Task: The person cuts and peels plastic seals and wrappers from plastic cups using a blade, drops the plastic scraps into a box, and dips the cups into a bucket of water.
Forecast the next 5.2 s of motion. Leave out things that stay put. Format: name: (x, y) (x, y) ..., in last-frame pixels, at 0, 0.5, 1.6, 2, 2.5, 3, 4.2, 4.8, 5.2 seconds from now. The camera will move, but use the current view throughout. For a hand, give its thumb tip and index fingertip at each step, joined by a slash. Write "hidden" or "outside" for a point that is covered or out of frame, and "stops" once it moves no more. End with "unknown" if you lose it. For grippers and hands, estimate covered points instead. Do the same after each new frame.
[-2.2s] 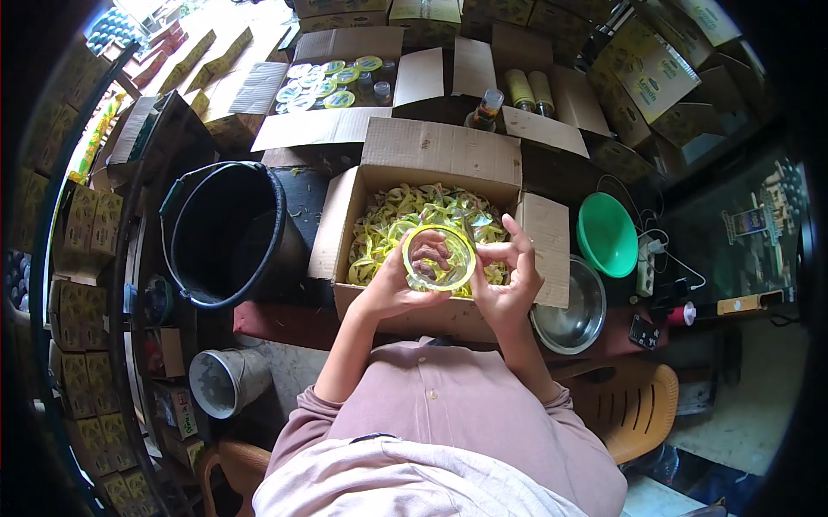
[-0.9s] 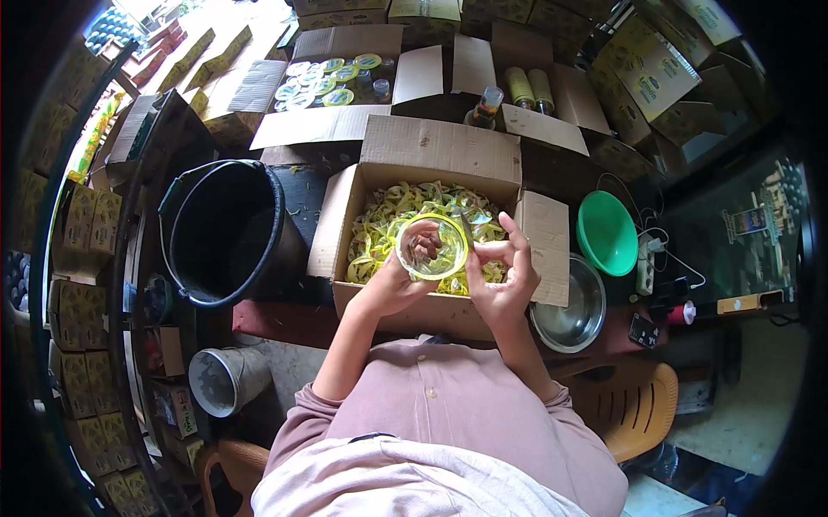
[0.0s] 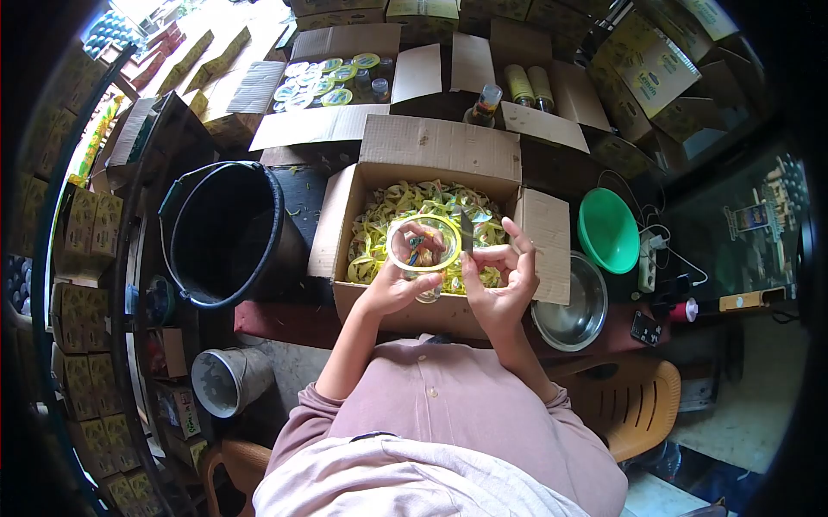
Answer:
small metal blade: (467, 234) (472, 237) (475, 233) (474, 239) (474, 235) (486, 231) (471, 239) stops
left hand: (444, 280)/(427, 231) (445, 273)/(430, 219) (431, 270)/(437, 227) (436, 270)/(434, 227) (449, 276)/(435, 222) (448, 286)/(444, 229) (434, 273)/(432, 223) (448, 290)/(444, 238) (439, 280)/(433, 234)
right hand: (467, 257)/(502, 222) (470, 259)/(511, 227) (471, 260)/(510, 225) (466, 264)/(509, 232) (469, 258)/(509, 225) (482, 254)/(522, 219) (471, 261)/(508, 228) (472, 256)/(504, 218) (472, 260)/(509, 228)

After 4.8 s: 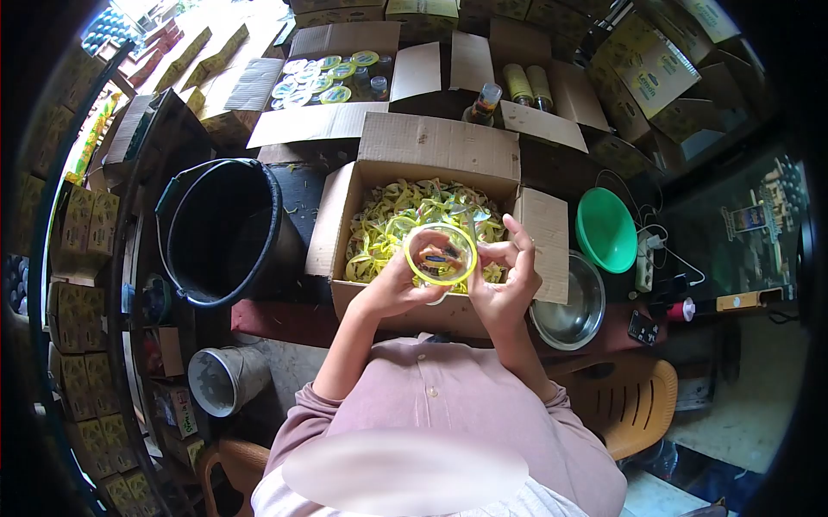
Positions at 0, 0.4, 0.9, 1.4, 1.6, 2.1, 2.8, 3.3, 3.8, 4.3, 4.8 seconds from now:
clear printed plastic cup with yellow rim: (439, 257) (432, 255) (437, 257) (432, 248) (436, 248) (435, 252) (432, 248) (429, 244) (430, 247) (433, 256) (424, 248)
left hand: (448, 289)/(444, 237) (439, 279)/(433, 233) (445, 287)/(440, 238) (435, 265)/(433, 222) (442, 266)/(436, 222) (441, 271)/(439, 226) (424, 254)/(434, 222) (439, 264)/(429, 222) (427, 258)/(431, 225) (433, 277)/(436, 231) (444, 286)/(421, 224)

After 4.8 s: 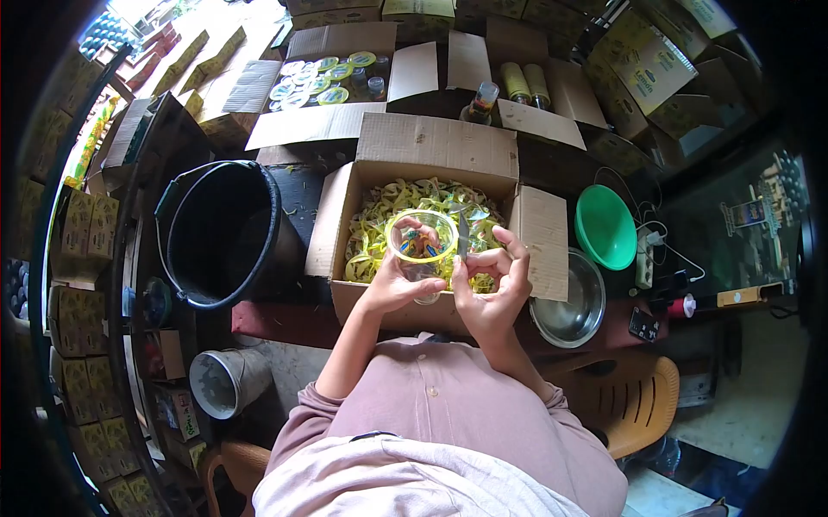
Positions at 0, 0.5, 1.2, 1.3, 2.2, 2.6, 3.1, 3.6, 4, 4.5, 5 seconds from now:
small metal blade: (463, 238) (468, 232) (465, 229) (464, 228) (469, 226) (472, 224) (467, 230) (468, 230) (464, 226) (477, 226) (469, 231)
left hand: (443, 284)/(419, 222) (444, 269)/(428, 227) (452, 269)/(430, 225) (450, 268)/(428, 223) (451, 271)/(431, 227) (456, 281)/(441, 236) (452, 280)/(437, 233) (445, 273)/(434, 231) (450, 277)/(438, 231) (446, 280)/(436, 231) (446, 284)/(436, 233)
right hand: (461, 262)/(495, 229) (464, 258)/(499, 224) (463, 256)/(495, 224) (461, 256)/(493, 224) (466, 252)/(497, 220) (471, 247)/(501, 215) (467, 255)/(497, 224) (467, 255)/(501, 223) (463, 253)/(494, 219) (474, 253)/(509, 218) (470, 256)/(500, 228)

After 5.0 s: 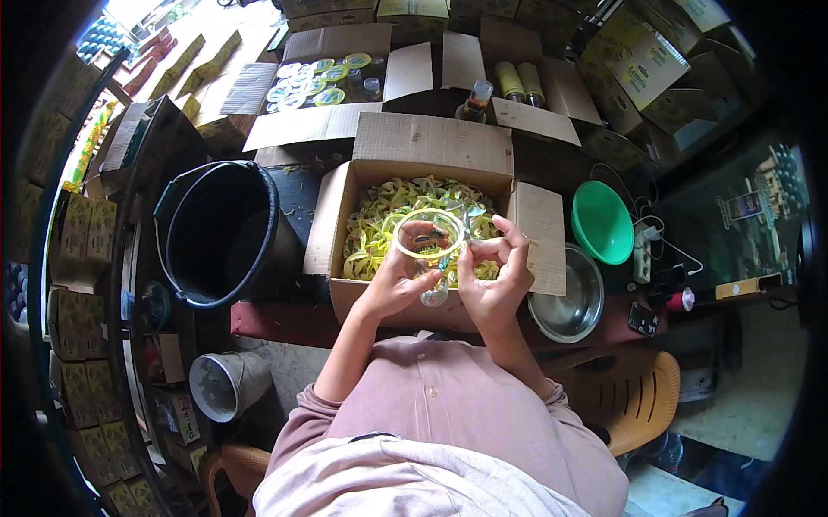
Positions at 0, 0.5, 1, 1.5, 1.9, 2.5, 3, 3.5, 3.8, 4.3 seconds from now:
clear printed plastic cup with yellow rim: (431, 251) (430, 253) (429, 251) (431, 251) (432, 248) (398, 226) (405, 226) stops
small metal blade: (466, 225) (469, 222) (460, 221) (474, 223) (500, 223) (528, 261) stops
left hand: (444, 276)/(432, 226) (430, 264)/(433, 224) (435, 266)/(432, 221) (436, 276)/(434, 223) (434, 281)/(433, 223) (388, 226)/(400, 198) (396, 227)/(405, 199) (397, 231)/(404, 203) (400, 228)/(406, 203) (405, 224)/(412, 202)
right hand: (467, 248)/(495, 219) (469, 248)/(498, 215) (461, 246)/(489, 214) (472, 247)/(505, 214) (498, 242)/(527, 218) (526, 265)/(543, 247) (572, 298)/(570, 300) (562, 301)/(565, 299) (567, 296)/(561, 297) (565, 306)/(573, 302)

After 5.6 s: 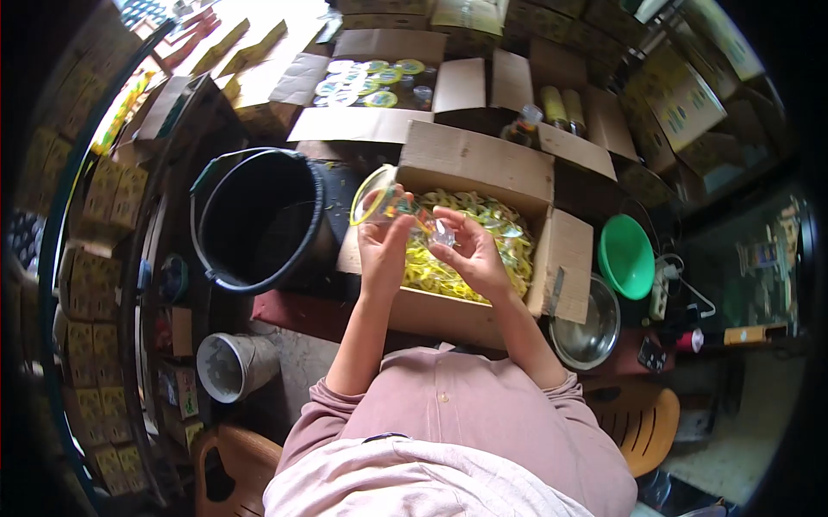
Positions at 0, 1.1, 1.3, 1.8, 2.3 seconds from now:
clear printed plastic cup with yellow rim: (399, 211) (263, 211) (282, 228) (286, 194) (552, 98)
left hand: (407, 215)/(387, 189) (229, 291)/(214, 282) (236, 277)/(216, 274) (218, 260)/(205, 261) (221, 260)/(207, 259)
right hand: (431, 249)/(435, 212) (276, 222)/(267, 194) (290, 237)/(279, 209) (302, 208)/(310, 175) (558, 90)/(574, 82)

